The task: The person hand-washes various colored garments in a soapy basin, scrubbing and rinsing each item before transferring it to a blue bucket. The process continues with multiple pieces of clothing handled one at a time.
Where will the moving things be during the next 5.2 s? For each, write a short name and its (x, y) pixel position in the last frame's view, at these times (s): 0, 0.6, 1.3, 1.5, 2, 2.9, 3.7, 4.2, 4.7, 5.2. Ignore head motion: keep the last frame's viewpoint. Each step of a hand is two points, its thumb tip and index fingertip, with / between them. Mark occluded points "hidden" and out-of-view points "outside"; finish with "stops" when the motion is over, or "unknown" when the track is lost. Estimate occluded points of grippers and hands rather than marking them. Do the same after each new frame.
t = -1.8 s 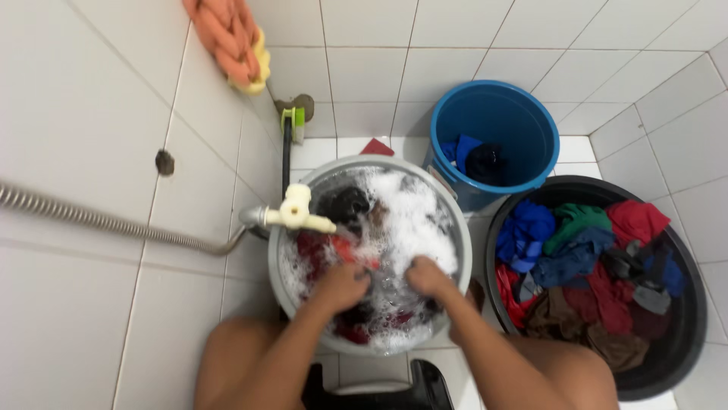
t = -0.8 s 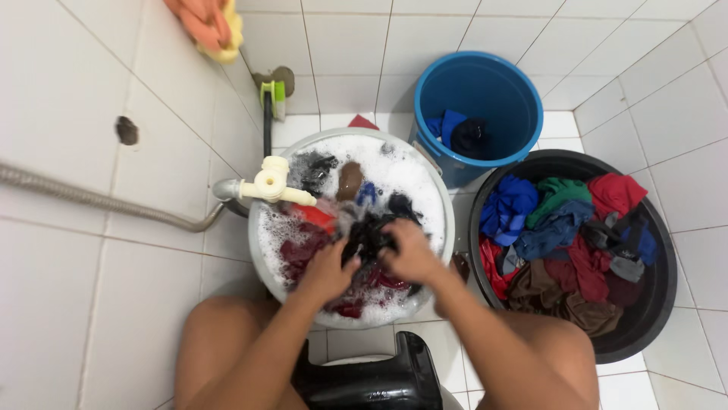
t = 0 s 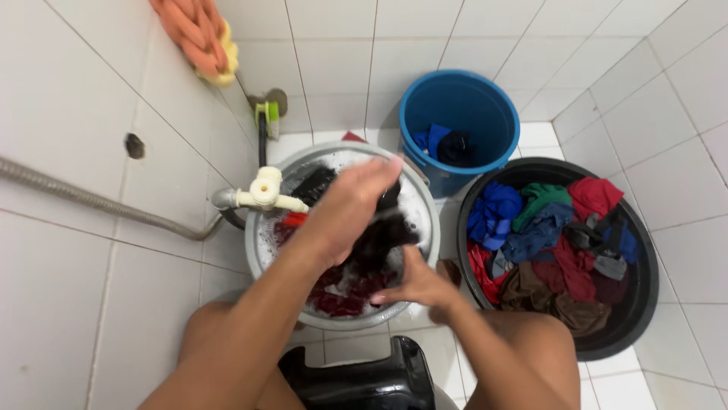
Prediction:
black garment: (381, 233) (382, 205) (374, 227) (394, 220) (373, 241) (399, 166) (458, 138) stops
maroon garment: (344, 294) (344, 294) (344, 294) (344, 294) (344, 294) (344, 294) (345, 274) (339, 208) (334, 253) (390, 176)
left hand: (392, 163)/(410, 178) (331, 278)/(305, 238) (337, 233)/(347, 221) (349, 278)/(340, 243) (326, 215)/(326, 213) (334, 191)/(327, 169) (367, 230)/(353, 226) (335, 81)/(323, 78) (326, 312)/(337, 285) (339, 270)/(320, 237)
right hand: (374, 299)/(390, 233) (415, 171)/(388, 173) (423, 222)/(399, 207) (434, 197)/(414, 185) (396, 235)/(410, 214) (458, 124)/(441, 127) (376, 277)/(377, 244) (389, 219)/(391, 212) (373, 284)/(380, 278) (464, 80)/(453, 99)

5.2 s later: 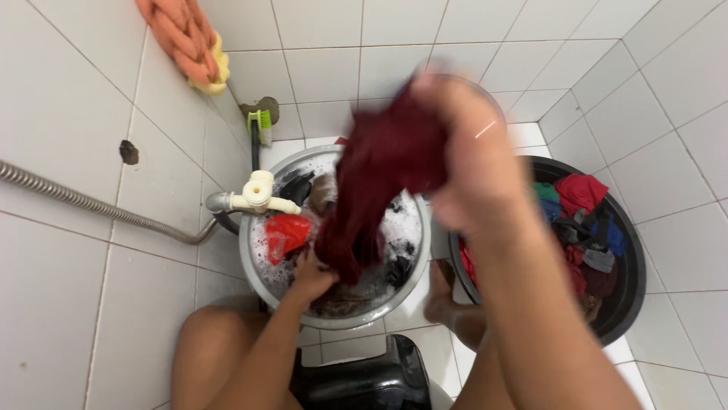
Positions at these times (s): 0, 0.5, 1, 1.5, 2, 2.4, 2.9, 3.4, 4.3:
maroon garment: (375, 177) (333, 247) (342, 268) (330, 181) (367, 232) (350, 268) (347, 220) (345, 216) (360, 238)
left hand: (330, 272)/(311, 239) (310, 248)/(300, 228) (333, 281)/(328, 274) (310, 115)/(281, 90) (321, 262)/(328, 240) (341, 290)/(335, 279) (318, 197)/(281, 196) (351, 246)/(331, 224) (294, 232)/(356, 233)
right hand: (436, 83)/(427, 100) (377, 231)/(378, 214) (374, 280)/(368, 273) (397, 221)/(390, 192) (401, 224)/(405, 199) (370, 289)/(373, 285) (365, 254)/(367, 227) (374, 217)/(359, 189) (368, 219)/(364, 202)

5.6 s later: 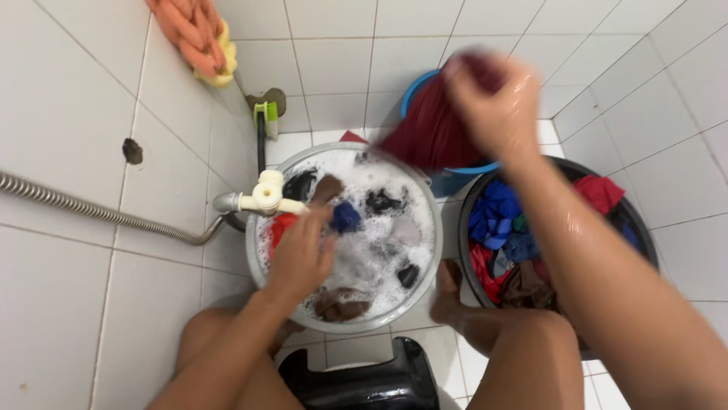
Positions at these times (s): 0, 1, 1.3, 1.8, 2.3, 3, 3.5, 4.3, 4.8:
maroon garment: (438, 123) (451, 136) stops
bright red garment: (282, 230) (341, 176) (363, 253) (361, 277) (381, 188) (348, 257) (347, 252) (357, 256) (369, 176)
left hand: (331, 242)/(328, 221) outside/(327, 31) (316, 241)/(332, 231) (360, 276)/(349, 267) (339, 225)/(361, 219) (340, 287)/(327, 273) (318, 229)/(344, 222) (345, 272)/(339, 266) (319, 75)/(338, 113)
right hand: (451, 75)/(458, 73) (374, 248)/(369, 218) (411, 227)/(404, 220) (376, 267)/(379, 271) (405, 162)/(382, 168) (365, 279)/(371, 245) (314, 296)/(326, 259) (376, 299)/(376, 278) (436, 217)/(427, 182)

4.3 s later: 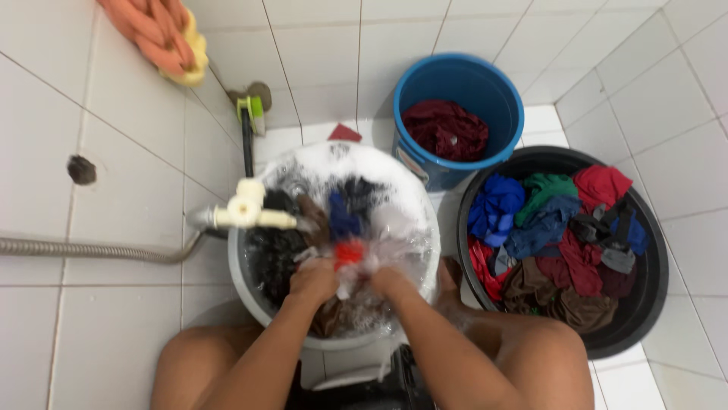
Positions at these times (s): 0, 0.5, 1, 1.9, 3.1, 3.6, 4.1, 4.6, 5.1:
bright red garment: (349, 255) (344, 183) (344, 244) (349, 217) (364, 257) (344, 268) (393, 289) (365, 269) (466, 71)
brown garment: (312, 216) (312, 216) (312, 216) (312, 216) (312, 216) (312, 216) (333, 254) (348, 281) (359, 302)
left hand: (338, 272)/(331, 265) (257, 63)/(298, 112) (343, 259)/(332, 234) (269, 217)/(295, 187) (330, 219)/(357, 208) (282, 237)/(340, 234) (413, 309)/(412, 283) (412, 323)/(414, 322) (336, 314)/(331, 286)
right hand: (371, 297)/(371, 274) (431, 219)/(420, 180) (379, 251)/(369, 227) (480, 214)/(430, 185) (410, 231)/(387, 221) (354, 262)/(359, 251) (347, 269)/(340, 268) (356, 233)/(354, 229) (436, 117)/(447, 115)

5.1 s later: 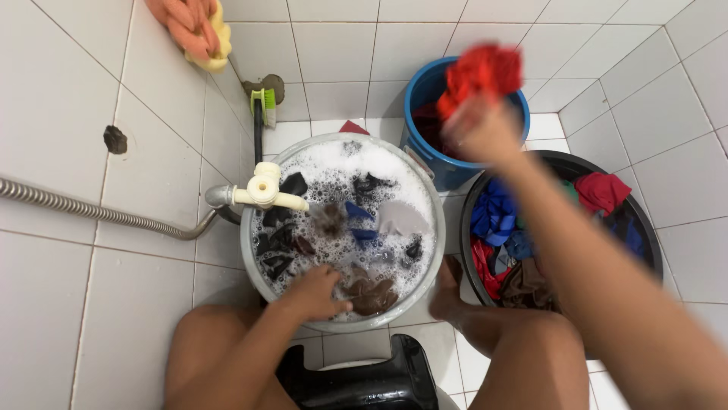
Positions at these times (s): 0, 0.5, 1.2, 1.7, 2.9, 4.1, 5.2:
bright red garment: (480, 77) (458, 117) stops
brown garment: (369, 292) (362, 286) (379, 224) (354, 237) (366, 302) (419, 139) (377, 260)
left hand: (346, 303)/(342, 276) (389, 240)/(371, 246) (330, 194)/(330, 174) (356, 202)/(344, 193) (340, 288)/(332, 285) (245, 91)/(310, 9) (386, 194)/(397, 212)
right hand: (449, 119)/(460, 117) (377, 262)/(369, 246) (397, 223)/(394, 191) (407, 231)/(421, 216) (386, 257)/(387, 237) (620, 82)/(583, 58) (385, 297)/(402, 225)

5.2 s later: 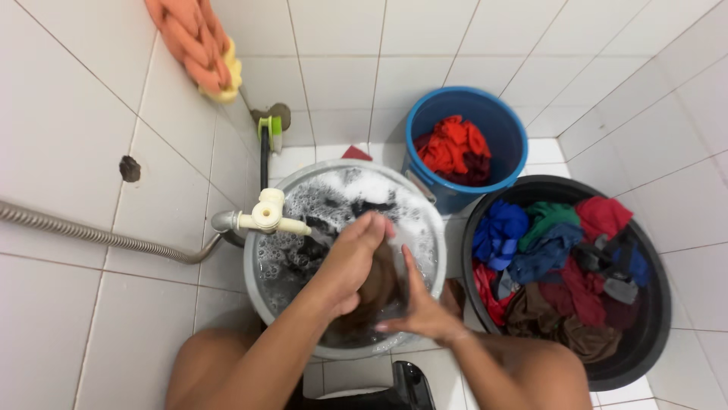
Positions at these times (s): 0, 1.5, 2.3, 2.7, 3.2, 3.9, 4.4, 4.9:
brown garment: (373, 287) (365, 260) (390, 271) (410, 272) (398, 246) (460, 155) stops
small navy blue garment: hidden hidden hidden hidden hidden (367, 291) (417, 239) (393, 238)
dark burgundy garment: hidden hidden hidden hidden hidden (358, 307) (314, 257) (314, 250)
left hand: (381, 223)/(391, 241) (323, 251)/(345, 232) (340, 229)/(362, 227) (411, 306)/(418, 273) (384, 291)/(387, 276) (359, 292)/(345, 291) (319, 216)/(313, 195) (351, 309)/(346, 278)
right hand: (381, 325)/(399, 251) (431, 250)/(399, 234) (441, 237)/(409, 234) (381, 242)/(368, 252) (410, 216)/(387, 210) (374, 304)/(374, 273) (428, 224)/(436, 212) (397, 221)/(408, 193)

